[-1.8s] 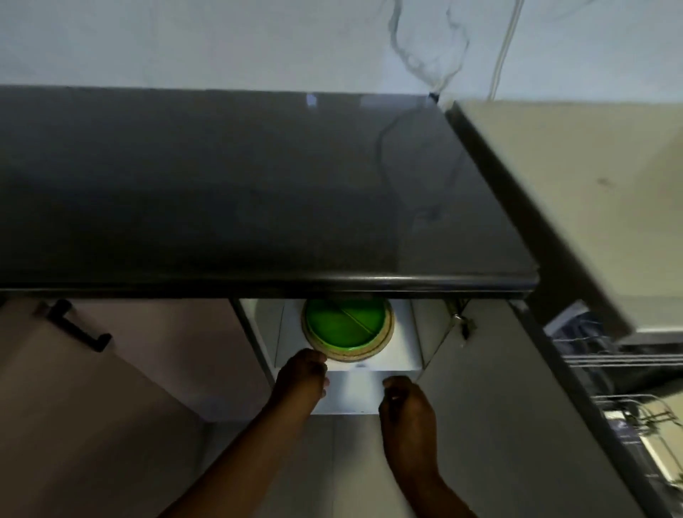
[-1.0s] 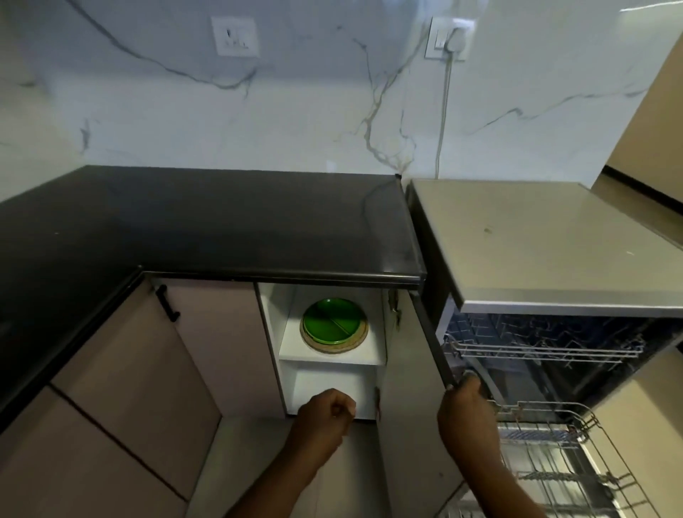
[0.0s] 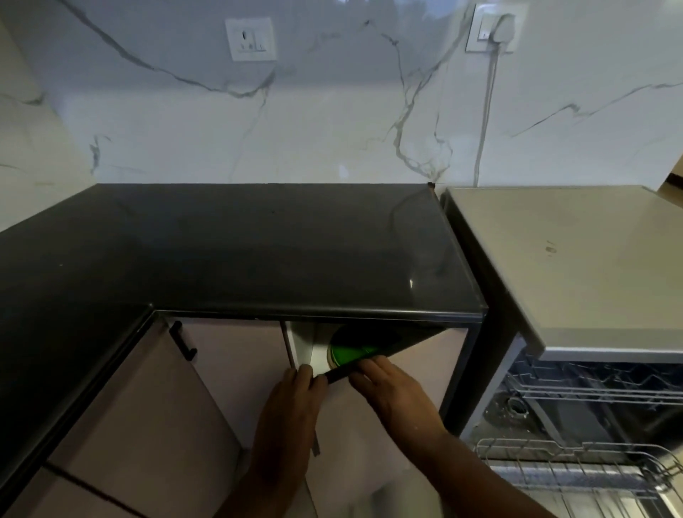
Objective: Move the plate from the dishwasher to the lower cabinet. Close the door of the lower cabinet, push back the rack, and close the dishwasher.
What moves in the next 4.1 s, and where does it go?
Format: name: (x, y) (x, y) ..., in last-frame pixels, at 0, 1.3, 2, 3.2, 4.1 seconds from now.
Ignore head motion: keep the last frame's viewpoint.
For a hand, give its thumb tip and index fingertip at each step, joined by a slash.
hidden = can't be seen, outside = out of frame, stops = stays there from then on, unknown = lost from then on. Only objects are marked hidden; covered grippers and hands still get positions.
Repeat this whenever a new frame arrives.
pinkish cabinet door with black handle: (376, 417) (371, 390) (376, 390) (336, 388) (336, 388)
left hand: (315, 430)/(323, 403) (300, 318)/(304, 301) (306, 315)/(310, 309) outside outside
right hand: (359, 409)/(346, 384) (373, 340)/(362, 300) (369, 331)/(360, 298) outside outside

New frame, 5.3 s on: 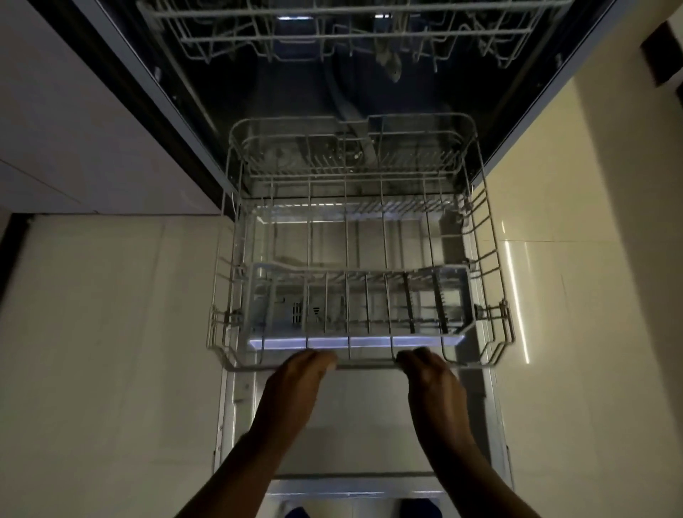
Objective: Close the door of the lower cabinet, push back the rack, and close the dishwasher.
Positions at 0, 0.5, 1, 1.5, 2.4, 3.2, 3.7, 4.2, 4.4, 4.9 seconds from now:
lower wire dishwasher rack: (360, 251) (357, 226) (356, 178) (354, 149) stops
silver dishwasher door: (360, 358) (360, 358) (360, 358) (360, 358) (360, 358) (359, 327) (360, 324) (360, 330) (361, 342) (370, 273)
left hand: (324, 370)/(336, 355) (322, 380)/(352, 326) (331, 275)/(348, 226) (332, 185)/(347, 132) (320, 383)/(323, 349) (344, 495)/(338, 427) (335, 506)/(338, 430) (322, 513)/(336, 443) outside/(331, 464) outside/(354, 443)
right hand: (407, 381)/(394, 367) (376, 375)/(396, 331) (385, 275)/(382, 230) (379, 170)/(376, 132) (381, 381)/(385, 350) (365, 503)/(363, 427) (381, 502)/(369, 440) outside/(374, 452) outside/(376, 461) outside/(438, 421)

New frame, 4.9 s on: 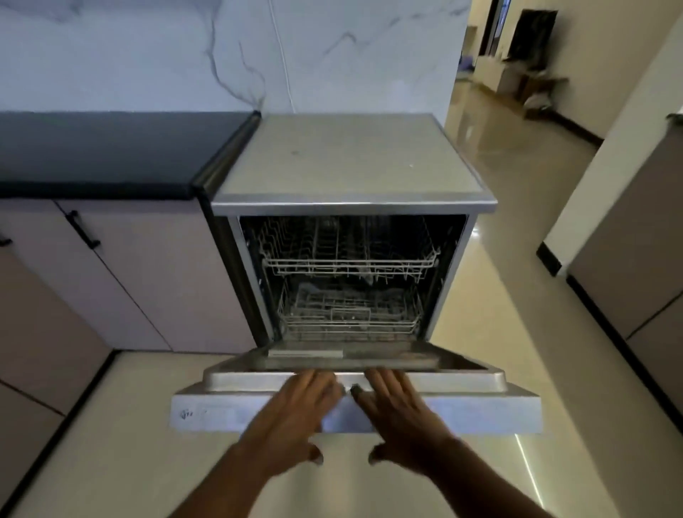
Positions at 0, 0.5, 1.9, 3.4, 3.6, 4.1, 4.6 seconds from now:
silver dishwasher door: (354, 376) (355, 375) (353, 309) (355, 290) stops
left hand: (326, 479)/(342, 394) (310, 443)/(335, 396) (323, 272)/(332, 265) (334, 234)/(334, 190) (329, 235)/(327, 193) (325, 232)/(326, 189) (322, 224)/(325, 186)
right hand: (375, 478)/(365, 397) (383, 446)/(367, 393) (378, 284)/(368, 270) (372, 238)/(363, 202) (373, 234)/(362, 197) (368, 229)/(357, 181) (368, 226)/(356, 179)

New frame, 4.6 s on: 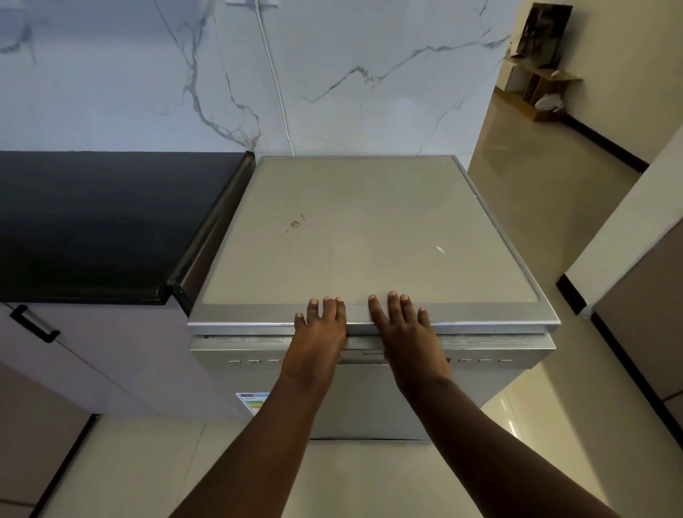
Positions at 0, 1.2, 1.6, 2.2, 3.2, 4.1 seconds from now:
left hand: (332, 345)/(335, 295) (325, 342)/(329, 299) (314, 363)/(325, 317) (316, 360)/(325, 312) (321, 355)/(327, 304) (352, 337)/(342, 316)
right hand: (391, 348)/(376, 290) (394, 340)/(380, 289) (395, 341)/(381, 288) (393, 340)/(380, 290) (398, 357)/(384, 303) (367, 312)/(379, 302)

